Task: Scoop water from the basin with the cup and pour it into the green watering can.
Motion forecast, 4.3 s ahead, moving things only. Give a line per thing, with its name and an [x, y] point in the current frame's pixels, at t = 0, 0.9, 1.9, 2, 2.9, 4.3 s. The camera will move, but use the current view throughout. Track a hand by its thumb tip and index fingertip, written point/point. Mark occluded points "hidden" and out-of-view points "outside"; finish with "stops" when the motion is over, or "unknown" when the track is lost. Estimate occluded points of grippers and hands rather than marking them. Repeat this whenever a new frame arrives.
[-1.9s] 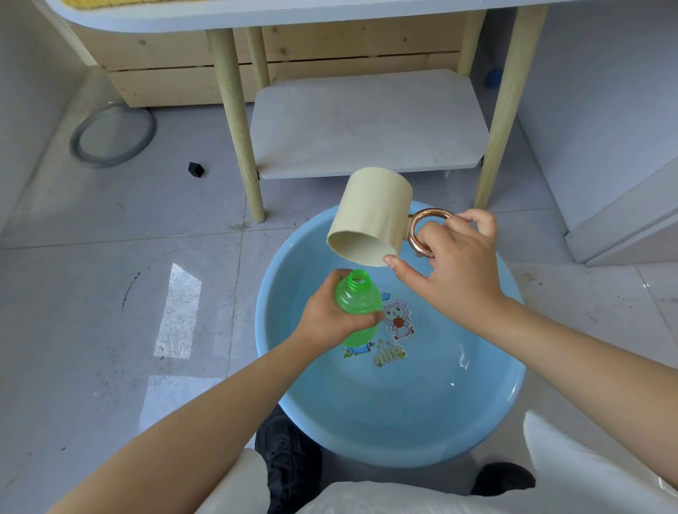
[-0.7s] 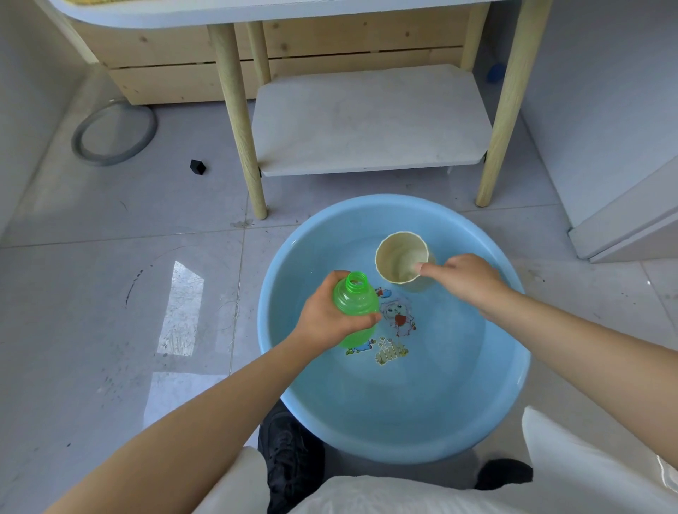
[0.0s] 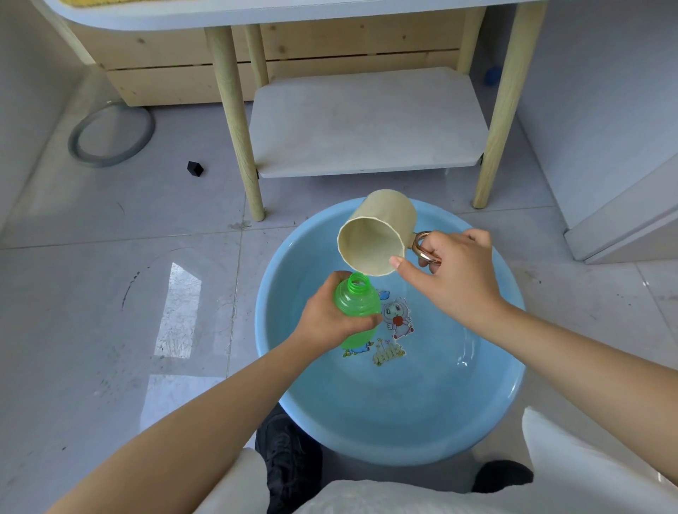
cream cup with ring handle: [377, 232] [377, 221] [363, 221] [363, 222] [412, 271] [368, 224]
right hand: [393, 255]/[427, 266] [395, 250]/[432, 255] [386, 253]/[427, 253] [385, 253]/[426, 254] [423, 289]/[442, 276] [387, 253]/[426, 251]

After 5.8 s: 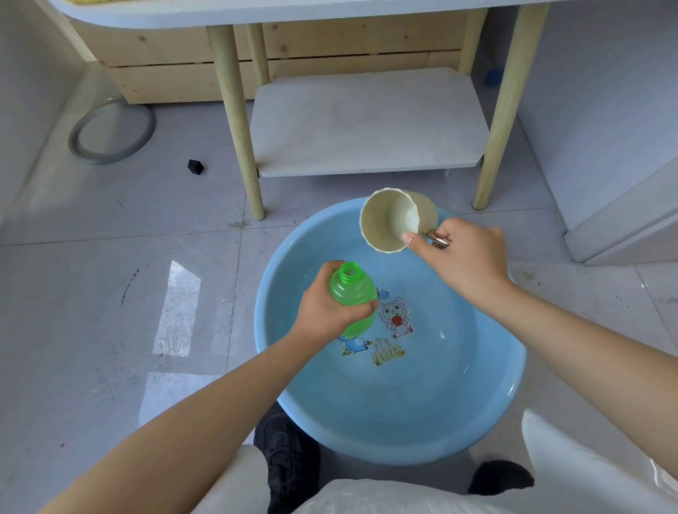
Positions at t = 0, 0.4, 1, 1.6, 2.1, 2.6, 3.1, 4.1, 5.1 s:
cream cup with ring handle: [397, 219] [414, 255] [406, 264] [375, 223] [367, 219] [362, 218] [388, 229] [500, 0] outside
left hand: [377, 302]/[352, 268] [374, 304]/[349, 270] [372, 306]/[348, 272] [379, 307]/[355, 271] [380, 305]/[354, 266] [380, 304]/[354, 265] [379, 303]/[353, 268] [444, 52]/outside outside
right hand: [403, 231]/[441, 250] [430, 291]/[455, 275] [413, 267]/[450, 281] [390, 248]/[428, 255] [387, 250]/[426, 250] [383, 249]/[425, 249] [394, 247]/[438, 257] outside/[598, 28] outside

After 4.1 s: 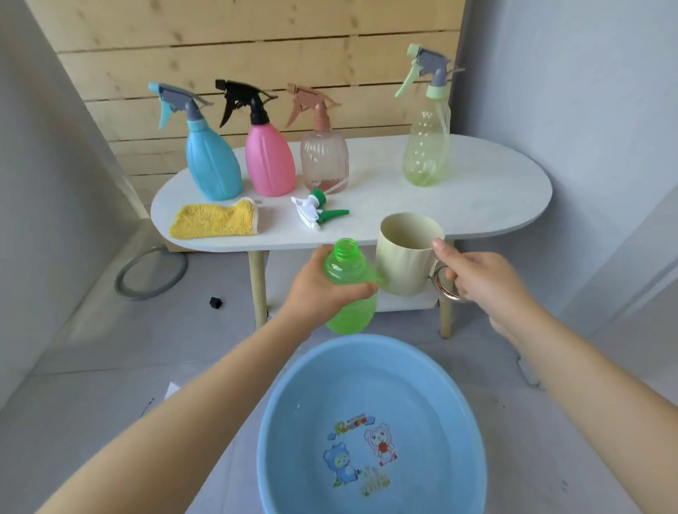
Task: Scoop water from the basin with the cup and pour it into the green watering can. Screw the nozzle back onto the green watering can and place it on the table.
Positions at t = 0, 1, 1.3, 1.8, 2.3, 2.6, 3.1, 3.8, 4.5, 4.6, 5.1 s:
cream cup with ring handle: [408, 253] [434, 185] [436, 175] [437, 180] stops
green ribbed spray bottle: [350, 288] [407, 163] [396, 162] [396, 162] [396, 162] [396, 162] [396, 162] [392, 173] [386, 174] stops
white and green spray nozzle: [315, 210] [315, 210] [315, 210] [331, 212] [373, 186] [459, 91] outside [420, 65] [371, 103] [371, 104] [378, 108]
left hand: [378, 287]/[349, 253] [417, 168]/[372, 154] [362, 205]/[344, 166] [347, 222]/[324, 192] [382, 169]/[381, 198] [415, 132]/[398, 175] [368, 146]/[383, 144] [386, 143]/[381, 129] [392, 151]/[376, 136] [391, 152]/[375, 135] [393, 138]/[377, 133]
right hand: [433, 240]/[448, 280] [454, 183]/[467, 193] [420, 184]/[429, 175] [385, 204]/[390, 184] [376, 208]/[371, 185] [447, 112]/[447, 140] outside [415, 68]/[418, 84] [368, 118]/[387, 124] [368, 123]/[388, 127] [379, 95]/[358, 75]

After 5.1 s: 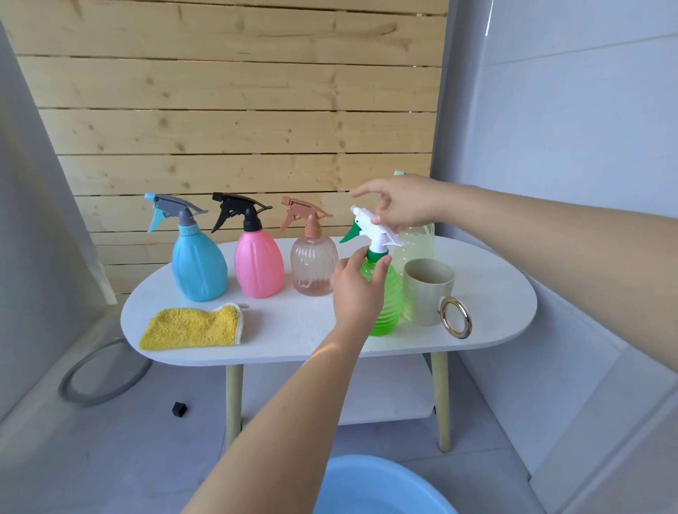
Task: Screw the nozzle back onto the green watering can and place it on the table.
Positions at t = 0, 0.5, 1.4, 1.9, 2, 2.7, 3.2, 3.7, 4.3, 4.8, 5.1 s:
white and green spray nozzle: [372, 231] [377, 230] [386, 241] [368, 241] [371, 239] [373, 231] [382, 245] [375, 243] [370, 230] [382, 242] [381, 243]
left hand: [385, 253]/[368, 245] [390, 271]/[370, 251] [398, 297]/[366, 258] stops
right hand: [372, 217]/[350, 197] [379, 232]/[365, 220] [399, 236]/[369, 232] [340, 226]/[388, 230] [342, 220]/[389, 228] [385, 235]/[355, 211] [359, 232]/[359, 232] [376, 236]/[359, 235] [381, 220]/[345, 207] [364, 228]/[392, 234] [374, 228]/[360, 235]

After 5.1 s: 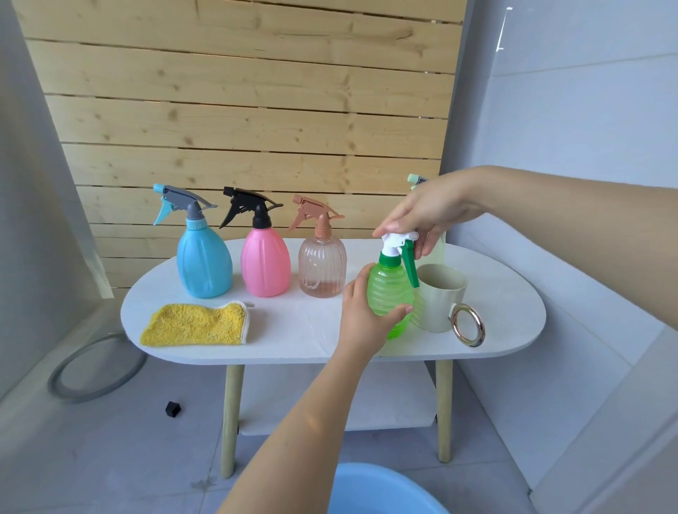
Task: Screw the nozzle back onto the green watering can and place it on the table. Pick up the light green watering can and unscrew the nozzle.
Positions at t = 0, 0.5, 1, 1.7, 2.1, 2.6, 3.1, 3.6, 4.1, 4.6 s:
green ribbed spray bottle: [390, 299] [391, 299] [389, 298] [378, 282] [375, 265] stops
white and green spray nozzle: [397, 245] [383, 239] [381, 236] [371, 222] [370, 209] stops
light green translucent spray bottle: [432, 253] [432, 253] [432, 253] [432, 253] [432, 253] [440, 250] [506, 200] [495, 403] outside outside
grey and pale green spray nozzle: [417, 182] [417, 182] [417, 182] [417, 182] [417, 182] [417, 182] [504, 139] [412, 292] [335, 452] outside
left hand: [410, 305]/[374, 262] [410, 305]/[372, 263] [408, 305]/[372, 263] [390, 301]/[361, 258] [391, 283]/[365, 254] [382, 260]/[354, 250] [404, 250]/[374, 245] [364, 347]/[343, 331] [318, 421]/[315, 443] [328, 494]/outside
right hand: [390, 230]/[374, 237] [367, 234]/[377, 232] [359, 223]/[392, 225] [395, 246]/[392, 248] [395, 241]/[385, 237] [404, 234]/[438, 217] [440, 196]/[469, 164] [384, 340]/[402, 305] [354, 509]/[358, 454] outside/[366, 508]

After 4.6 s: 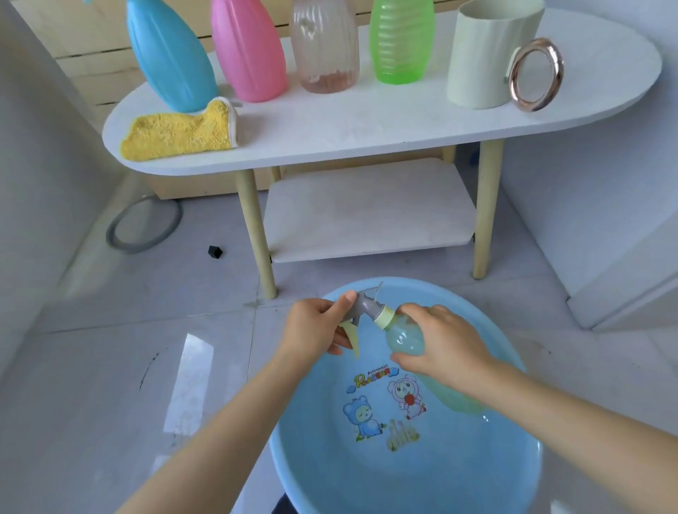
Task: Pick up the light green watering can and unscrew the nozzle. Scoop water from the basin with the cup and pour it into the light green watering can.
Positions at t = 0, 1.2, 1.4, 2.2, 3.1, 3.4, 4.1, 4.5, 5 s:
light green translucent spray bottle: [434, 364] [454, 373] [454, 368] [484, 380] [491, 275] [504, 190] [492, 168] [505, 172] [480, 154]
grey and pale green spray nozzle: [361, 311] [370, 334] [367, 347] [294, 338] [268, 284] [259, 224] [320, 53] [338, 70] [338, 70]
left hand: [352, 291]/[354, 322] [375, 364]/[373, 313] [379, 342]/[368, 336] [286, 316]/[301, 322] [256, 256]/[281, 265] [253, 206]/[279, 222] [320, 87]/[319, 110] [360, 109]/[351, 74] [465, 194]/[441, 143]
right hand: [387, 346]/[392, 303] [405, 384]/[397, 334] [404, 382]/[394, 328] [426, 357]/[438, 325] [429, 242]/[435, 200] [429, 179]/[431, 140] [419, 146]/[429, 129] [425, 152]/[439, 134] [449, 131]/[434, 108]

